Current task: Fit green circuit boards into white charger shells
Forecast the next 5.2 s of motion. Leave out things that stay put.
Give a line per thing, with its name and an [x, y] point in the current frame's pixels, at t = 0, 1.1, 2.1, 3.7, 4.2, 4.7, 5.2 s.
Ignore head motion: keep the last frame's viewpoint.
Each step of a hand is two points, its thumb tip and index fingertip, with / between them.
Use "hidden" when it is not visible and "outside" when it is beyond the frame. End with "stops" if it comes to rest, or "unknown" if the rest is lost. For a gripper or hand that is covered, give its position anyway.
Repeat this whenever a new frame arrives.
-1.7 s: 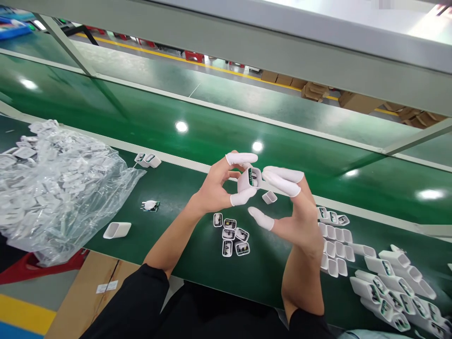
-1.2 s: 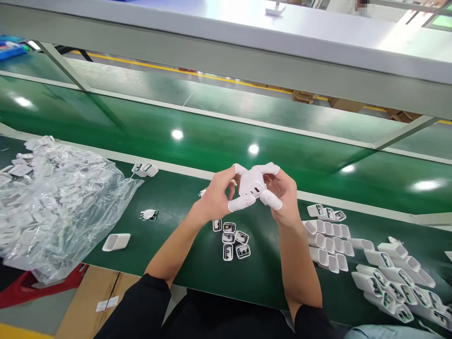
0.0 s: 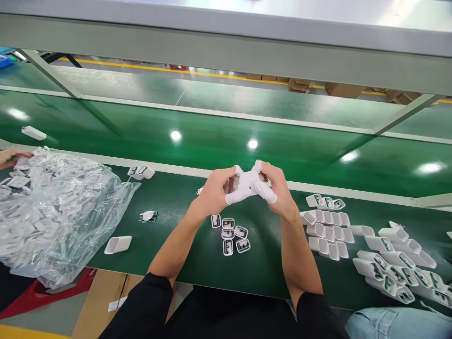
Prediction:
white charger shell with circuit board: [249, 182] [255, 184] [191, 240] hidden hidden hidden hidden
left hand: [253, 193]/[237, 190] [259, 187]/[252, 184] [187, 239]/[193, 235] [217, 193]/[210, 184] unknown
right hand: [250, 181]/[259, 186] [257, 173]/[262, 183] [183, 256]/[204, 235] unknown

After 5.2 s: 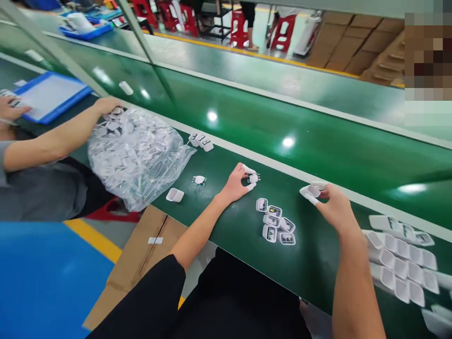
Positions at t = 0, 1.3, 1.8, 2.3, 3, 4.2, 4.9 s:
white charger shell: [313, 191] [305, 170] [311, 177] [311, 175] [309, 177] [336, 174] [337, 170]
green circuit board: [254, 178] [369, 171] [362, 190] [349, 187] [339, 188] hidden hidden
left hand: [254, 184]/[256, 175] [303, 177]/[313, 167] [313, 179]/[321, 170] [315, 181]/[325, 169] [315, 182]/[324, 172] [327, 191]/[343, 157] [347, 184]/[321, 163]
right hand: [306, 195]/[310, 189] [372, 187]/[376, 162] [341, 211]/[392, 179] [330, 209]/[378, 180] [323, 206]/[363, 176] [331, 191]/[365, 163] [364, 171]/[339, 168]

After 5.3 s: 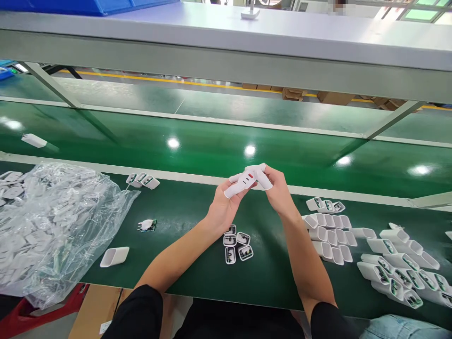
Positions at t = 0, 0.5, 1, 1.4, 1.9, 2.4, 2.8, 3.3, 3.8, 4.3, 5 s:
white charger shell: [248, 179] [246, 180] [242, 191] [238, 194] [248, 193] [251, 182] [241, 193] [184, 205] [160, 185] stops
green circuit board: [147, 225] [147, 225] [147, 225] [147, 225] [147, 225] [147, 225] [147, 225] [147, 225] [147, 225] [147, 225] [207, 248]
left hand: [247, 182]/[249, 176] [245, 186]/[241, 175] [245, 215]/[241, 178] [246, 213]/[242, 181] [238, 222]/[245, 182] [249, 192]/[241, 181] [239, 204]/[238, 194] [192, 249]/[184, 242] [191, 253]/[188, 249] [194, 255]/[194, 251] [161, 226]/[151, 218]
right hand: [252, 171]/[245, 172] [250, 173]/[244, 173] [240, 204]/[254, 189] [242, 203]/[248, 197] [248, 206]/[255, 181] [253, 176]/[249, 178] [240, 187]/[242, 189] [169, 220]/[180, 198] [149, 195]/[151, 182] [223, 216]/[226, 205] [267, 247]/[271, 237]

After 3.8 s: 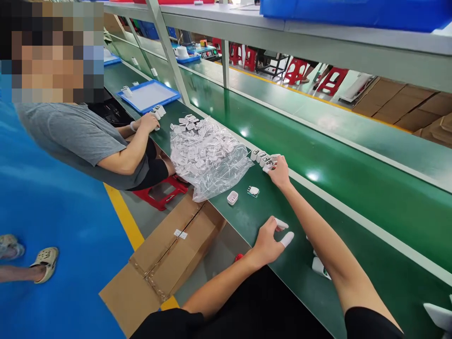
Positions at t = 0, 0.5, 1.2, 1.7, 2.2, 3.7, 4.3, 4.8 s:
green circuit board: [254, 191] [254, 191] [306, 244] [378, 316] outside outside outside outside
white charger shell: [438, 315] [438, 315] [438, 315] [438, 315] [438, 315] [442, 331] outside outside
left hand: [292, 235]/[287, 231] [292, 239]/[291, 236] [264, 197]/[259, 186] [395, 334]/outside outside outside outside outside
right hand: [263, 169]/[268, 160] [324, 226]/[329, 218] [388, 295]/[394, 289] outside/[409, 309] outside outside outside outside

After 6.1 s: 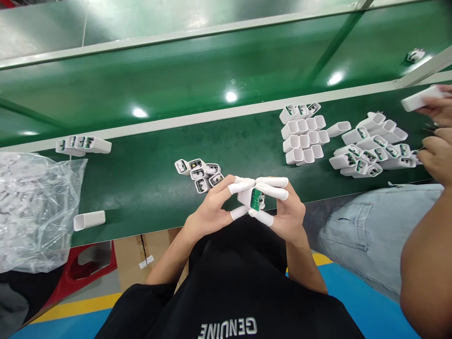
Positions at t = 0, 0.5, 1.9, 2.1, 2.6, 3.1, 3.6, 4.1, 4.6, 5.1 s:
white charger shell: [248, 197] [243, 198] [248, 196] [243, 191] [247, 194] [217, 202] [152, 152] [152, 150] [151, 144] [159, 150]
left hand: [251, 209]/[258, 183] [232, 192]/[246, 186] [247, 204]/[242, 189] [244, 199]/[237, 186] [245, 199]/[242, 187] [216, 205]/[207, 182] [155, 162]/[153, 155] [160, 159]/[155, 152] [160, 153]/[155, 146] [166, 155]/[164, 152]
right hand: [250, 211]/[259, 186] [244, 214]/[249, 181] [251, 195]/[259, 196] [247, 185]/[251, 192] [250, 191]/[256, 193] [246, 214]/[243, 183] [247, 186]/[248, 177] [250, 184]/[248, 177] [252, 180]/[250, 176] [253, 178]/[250, 175]

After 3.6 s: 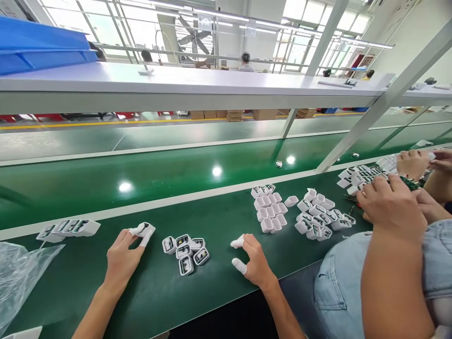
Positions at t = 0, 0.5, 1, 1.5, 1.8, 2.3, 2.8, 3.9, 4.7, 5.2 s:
white charger shell: [145, 231] [147, 228] [150, 223] [154, 228] [155, 229] [127, 249] [142, 248] [102, 231] [101, 227] [101, 227]
green circuit board: [278, 164] [278, 164] [278, 164] [278, 164] [278, 164] [278, 164] [278, 164] [278, 164] [278, 164] [214, 184]
left hand: [143, 242]/[143, 234] [149, 238]/[147, 231] [153, 231]/[150, 224] [157, 233]/[155, 230] [157, 232]/[155, 231] [116, 249]/[123, 247] [130, 251]/[137, 236] [105, 232]/[105, 226] [194, 196]/[188, 192] [218, 190]/[218, 182]
right hand: [231, 258]/[232, 249] [233, 256]/[232, 250] [235, 252]/[233, 248] [236, 250]/[233, 247] [235, 249]/[233, 246] [238, 249]/[237, 244] [237, 249]/[237, 244] [235, 249]/[235, 244] [233, 245]/[232, 244] [236, 241]/[233, 242]

